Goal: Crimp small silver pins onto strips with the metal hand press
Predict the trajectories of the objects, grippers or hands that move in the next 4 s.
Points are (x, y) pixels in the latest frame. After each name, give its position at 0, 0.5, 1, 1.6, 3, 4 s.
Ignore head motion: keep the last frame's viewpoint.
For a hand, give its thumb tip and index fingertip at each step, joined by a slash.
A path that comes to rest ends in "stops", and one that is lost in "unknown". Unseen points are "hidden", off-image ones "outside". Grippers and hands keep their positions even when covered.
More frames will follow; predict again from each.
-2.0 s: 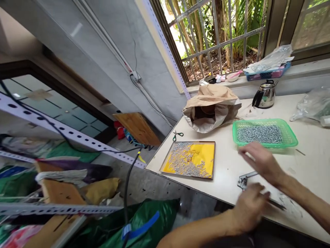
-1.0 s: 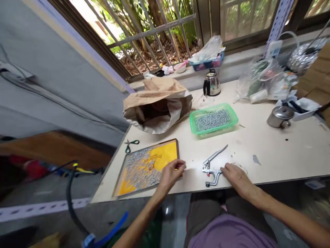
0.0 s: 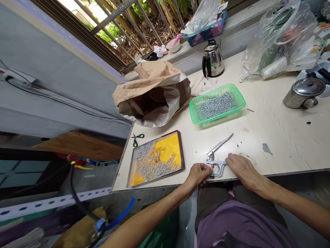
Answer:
left hand: (214, 170)/(211, 173) (216, 171)/(211, 174) (213, 169)/(210, 174) (232, 163)/(231, 149) (233, 188)/(234, 180) (173, 160)/(174, 165)
right hand: (234, 164)/(229, 168) (229, 166)/(221, 148) (232, 163)/(221, 145) (240, 162)/(233, 149) (207, 162)/(208, 168) (221, 152)/(220, 153)

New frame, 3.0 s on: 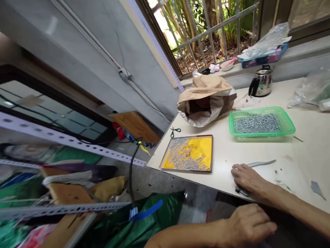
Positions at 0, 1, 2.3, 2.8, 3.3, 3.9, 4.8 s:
metal hand press: (250, 176) (245, 181) (246, 181) (246, 182) (245, 183) (254, 180) (253, 172)
left hand: (263, 215)/(265, 206) (201, 161)/(200, 166) (240, 185)/(234, 187) (240, 187)/(233, 189) (240, 189)/(234, 191) (258, 192)/(257, 177) (268, 178)/(265, 170)
right hand: (236, 176)/(235, 182) (258, 170)/(254, 171) (270, 195)/(263, 197) (268, 196)/(263, 198) (264, 195)/(258, 164) (266, 193)/(265, 177) (267, 176)/(264, 169)

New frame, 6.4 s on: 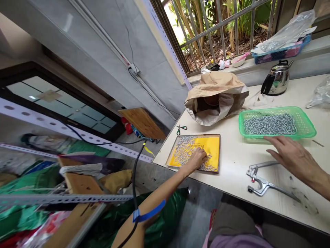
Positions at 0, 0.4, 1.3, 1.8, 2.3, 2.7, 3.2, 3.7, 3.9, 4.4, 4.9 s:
metal hand press: (259, 180) (261, 181) (261, 180) (259, 181) (260, 181) (261, 182) (267, 181) (267, 178) (263, 175) (258, 180) (259, 183)
left hand: (206, 157)/(206, 159) (211, 163)/(215, 164) (253, 183)/(249, 185) (252, 186)/(248, 189) (255, 187)/(248, 190) (253, 184)/(245, 190) (278, 194)/(283, 175) (282, 186)/(276, 183) (281, 191)/(282, 179) (301, 221)/(298, 201) (209, 156)/(210, 158)
right hand: (271, 147)/(261, 138) (282, 183)/(274, 180) (296, 198)/(283, 198) (288, 196)/(280, 193) (282, 196)/(272, 162) (283, 194)/(276, 171) (286, 197)/(278, 176) (285, 183)/(284, 186) (286, 193)/(281, 174) (264, 169)/(261, 170) (245, 165)/(244, 170)

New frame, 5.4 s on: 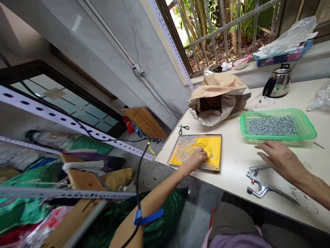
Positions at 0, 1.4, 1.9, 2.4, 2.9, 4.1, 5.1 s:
metal hand press: (259, 182) (262, 181) (262, 183) (261, 184) (267, 180) (260, 180) (261, 180)
left hand: (207, 159)/(206, 161) (252, 186)/(246, 189) (256, 190)/(245, 191) (256, 190)/(246, 191) (277, 195)/(281, 176) (298, 216)/(295, 197) (205, 156)/(205, 159)
right hand: (261, 151)/(256, 149) (286, 197)/(277, 197) (281, 197)/(275, 195) (282, 197)/(272, 167) (285, 197)/(279, 177) (268, 166)/(267, 165) (272, 144)/(267, 139)

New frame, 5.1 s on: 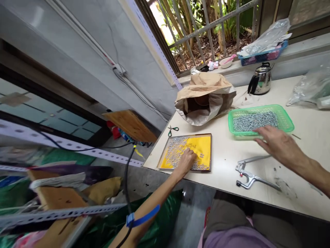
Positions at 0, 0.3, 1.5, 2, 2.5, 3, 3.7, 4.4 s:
left hand: (196, 156)/(196, 159) (233, 172)/(231, 173) (240, 185)/(237, 186) (241, 189)/(238, 191) (240, 186)/(236, 192) (261, 187)/(264, 170) (274, 201)/(276, 186) (245, 203)/(246, 202)
right hand: (256, 139)/(252, 135) (268, 183)/(266, 187) (274, 190)/(263, 188) (263, 188)/(257, 161) (265, 189)/(262, 171) (272, 190)/(267, 172) (273, 175)/(269, 169) (236, 185)/(237, 188)

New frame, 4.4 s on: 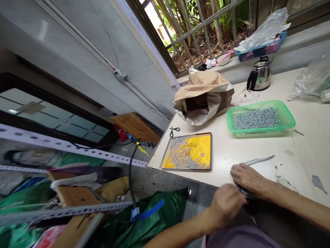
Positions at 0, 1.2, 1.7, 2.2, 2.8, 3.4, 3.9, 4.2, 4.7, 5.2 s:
metal hand press: (249, 172) (246, 179) (247, 178) (246, 179) (246, 179) (252, 179) (251, 176) (248, 172) (246, 176) (247, 179)
left hand: (243, 201)/(244, 199) (241, 181)/(238, 183) (245, 184)/(235, 188) (245, 185)/(236, 188) (245, 185)/(236, 188) (261, 189)/(265, 172) (268, 186)/(262, 184) (269, 185)/(268, 174) (280, 205)/(279, 191) (277, 207)/(276, 197)
right hand: (235, 183)/(237, 186) (261, 183)/(262, 189) (265, 185)/(261, 191) (263, 186)/(260, 189) (262, 189)/(255, 160) (267, 189)/(261, 166) (273, 184)/(272, 190) (272, 182)/(269, 171) (253, 166)/(249, 167) (241, 180)/(237, 176)

